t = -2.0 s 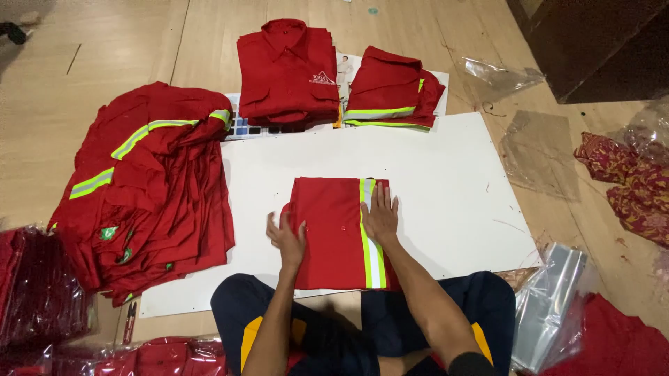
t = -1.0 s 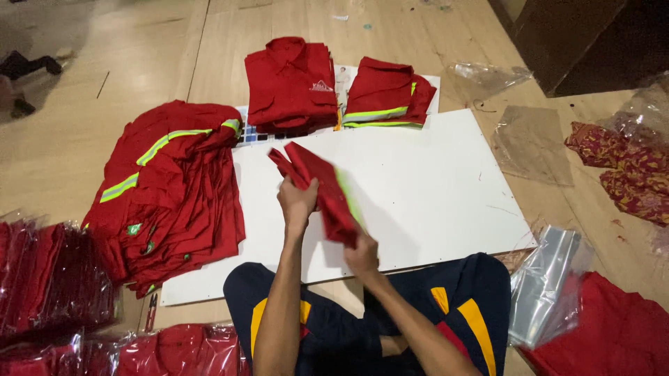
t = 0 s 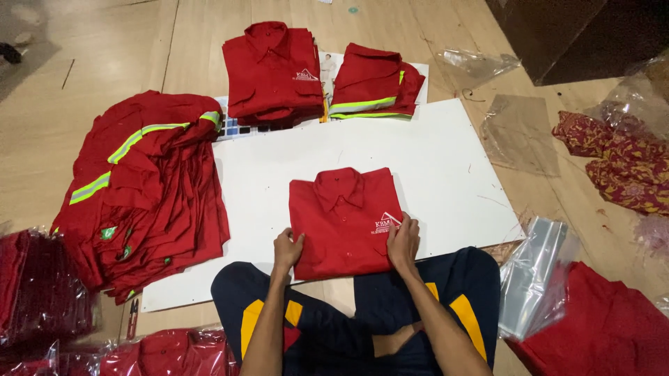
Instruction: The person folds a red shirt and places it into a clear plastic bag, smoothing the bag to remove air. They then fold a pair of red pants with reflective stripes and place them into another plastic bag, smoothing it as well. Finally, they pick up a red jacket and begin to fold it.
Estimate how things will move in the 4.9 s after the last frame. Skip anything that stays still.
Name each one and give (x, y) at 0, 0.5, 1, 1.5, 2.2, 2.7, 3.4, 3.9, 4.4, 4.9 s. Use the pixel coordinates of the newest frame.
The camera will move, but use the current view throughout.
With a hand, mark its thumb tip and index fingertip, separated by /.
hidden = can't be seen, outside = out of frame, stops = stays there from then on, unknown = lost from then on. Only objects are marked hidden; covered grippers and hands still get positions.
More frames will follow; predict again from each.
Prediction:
left hand: (303, 233)/(297, 234) (299, 188)/(296, 191) (305, 187)/(305, 194) (309, 190)/(305, 193) (311, 193)/(304, 188) (301, 185)/(302, 193) (303, 226)/(298, 225) (299, 224)/(299, 225) (304, 230)/(306, 231) (300, 211)/(302, 216)
right hand: (394, 225)/(402, 214) (389, 180)/(392, 183) (391, 176)/(395, 179) (379, 187)/(393, 188) (384, 184)/(396, 183) (394, 176)/(394, 180) (396, 218)/(403, 217) (401, 217)/(407, 217) (405, 223)/(407, 223) (402, 200)/(405, 202)

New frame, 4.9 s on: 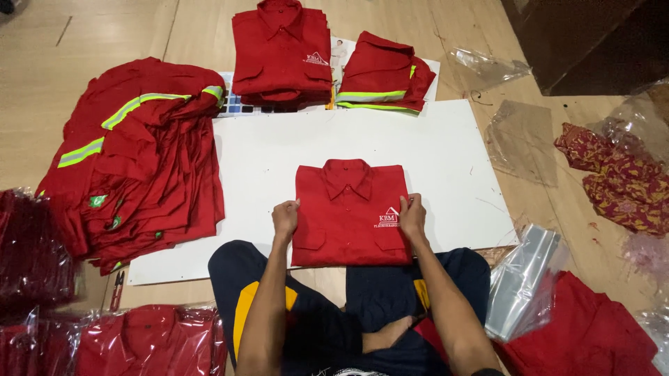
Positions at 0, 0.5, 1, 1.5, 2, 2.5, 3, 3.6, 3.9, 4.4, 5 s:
left hand: (298, 200)/(300, 205) (305, 174)/(297, 180) (297, 175)/(297, 183) (305, 178)/(301, 180) (309, 192)/(301, 189) (311, 180)/(302, 188) (315, 183)/(309, 180) (315, 177)/(307, 178) (317, 181)/(310, 175) (315, 181)/(307, 179) (312, 180)/(302, 175)
right hand: (402, 197)/(406, 200) (396, 172)/(399, 179) (400, 173)/(404, 179) (399, 177)/(403, 183) (393, 194)/(402, 197) (387, 185)/(396, 193) (388, 182)/(393, 181) (383, 174)/(393, 179) (387, 173)/(393, 171) (380, 186)/(387, 187) (384, 175)/(386, 179)

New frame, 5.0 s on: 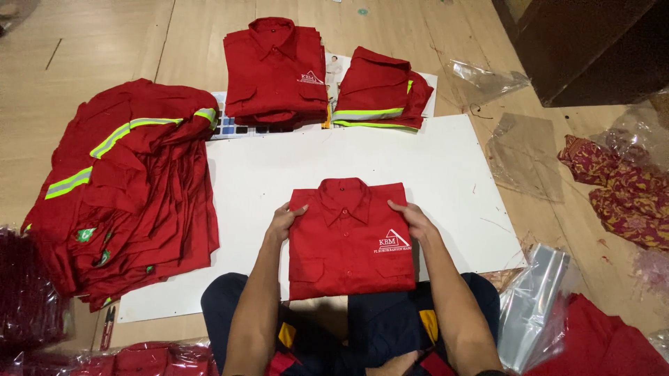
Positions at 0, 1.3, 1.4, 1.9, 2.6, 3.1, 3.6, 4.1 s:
left hand: (309, 205)/(299, 199) (314, 209)/(303, 201) (312, 209)/(302, 200) (309, 205)/(303, 199) (307, 199)/(301, 199) (305, 199)/(299, 197) (294, 187)/(295, 194) (311, 215)/(292, 202)
right hand: (384, 201)/(387, 203) (376, 209)/(395, 203) (376, 202)/(388, 206) (382, 201)/(389, 189) (384, 187)/(395, 193) (384, 191)/(392, 186) (398, 186)/(398, 191) (386, 213)/(389, 197)

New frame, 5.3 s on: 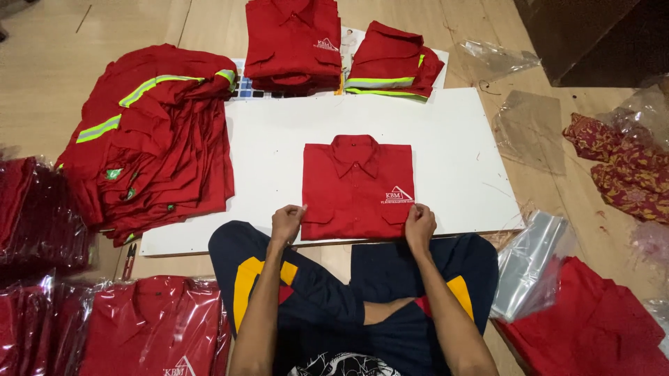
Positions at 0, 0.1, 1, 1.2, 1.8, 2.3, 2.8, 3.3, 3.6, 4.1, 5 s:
left hand: (310, 206)/(306, 209) (312, 210)/(304, 212) (305, 223)/(291, 201) (307, 223)/(298, 202) (311, 203)/(306, 203) (307, 198)/(306, 201) (308, 199)/(306, 201) (307, 202)/(305, 206) (340, 214)/(333, 190) (342, 215)/(336, 194) (338, 166)/(327, 150)
right hand: (413, 207)/(416, 206) (410, 207)/(416, 207) (405, 221)/(413, 207) (406, 221)/(413, 208) (406, 205)/(414, 205) (406, 201)/(414, 200) (410, 203)/(415, 202) (407, 210)/(416, 209) (390, 217)/(399, 201) (377, 218)/(388, 197) (369, 168)/(383, 154)

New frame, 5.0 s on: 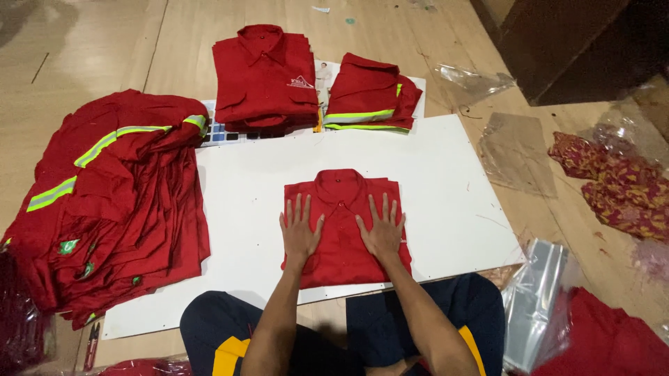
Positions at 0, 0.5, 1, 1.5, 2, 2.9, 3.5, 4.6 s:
clear plastic bag: hidden hidden hidden (540, 307) (544, 302) (379, 244) (335, 224) (346, 241)
left hand: (323, 216)/(309, 198) (344, 258)/(326, 236) (374, 264)/(375, 244) (521, 327)/(527, 325) (526, 323)/(523, 310) (348, 228)/(356, 229) (307, 197)/(299, 176) (342, 267)/(342, 225)
right hand: (356, 215)/(370, 198) (371, 243)/(383, 227) (433, 261)/(434, 254) (537, 335)/(545, 330) (548, 324)/(550, 323) (394, 251)/(396, 249) (390, 245)/(394, 250) (367, 255)/(378, 236)

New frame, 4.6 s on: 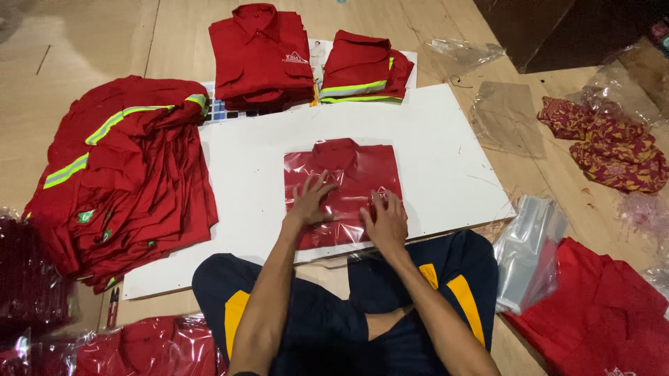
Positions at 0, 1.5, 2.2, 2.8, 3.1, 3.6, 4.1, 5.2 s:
folded red collared shirt: (343, 194) (342, 196) (343, 195) (345, 198) (360, 205) (356, 203) (359, 202) (360, 207)
clear plastic bag: (343, 198) (272, 193) (264, 195) (253, 194) (265, 212) (260, 203) (262, 201) (201, 200)
left hand: (340, 223)/(339, 186) (236, 196)/(209, 188) (310, 214)/(307, 207) (285, 218)/(273, 223) (269, 234)/(261, 243) (286, 202)/(274, 193) (280, 210)/(269, 192) (287, 182)/(269, 187)
right hand: (362, 209)/(372, 192) (389, 206)/(399, 201) (397, 196)/(397, 198) (399, 190)/(403, 186) (412, 195)/(418, 192) (405, 181)/(406, 175) (412, 190)/(415, 184) (407, 173)/(414, 173)

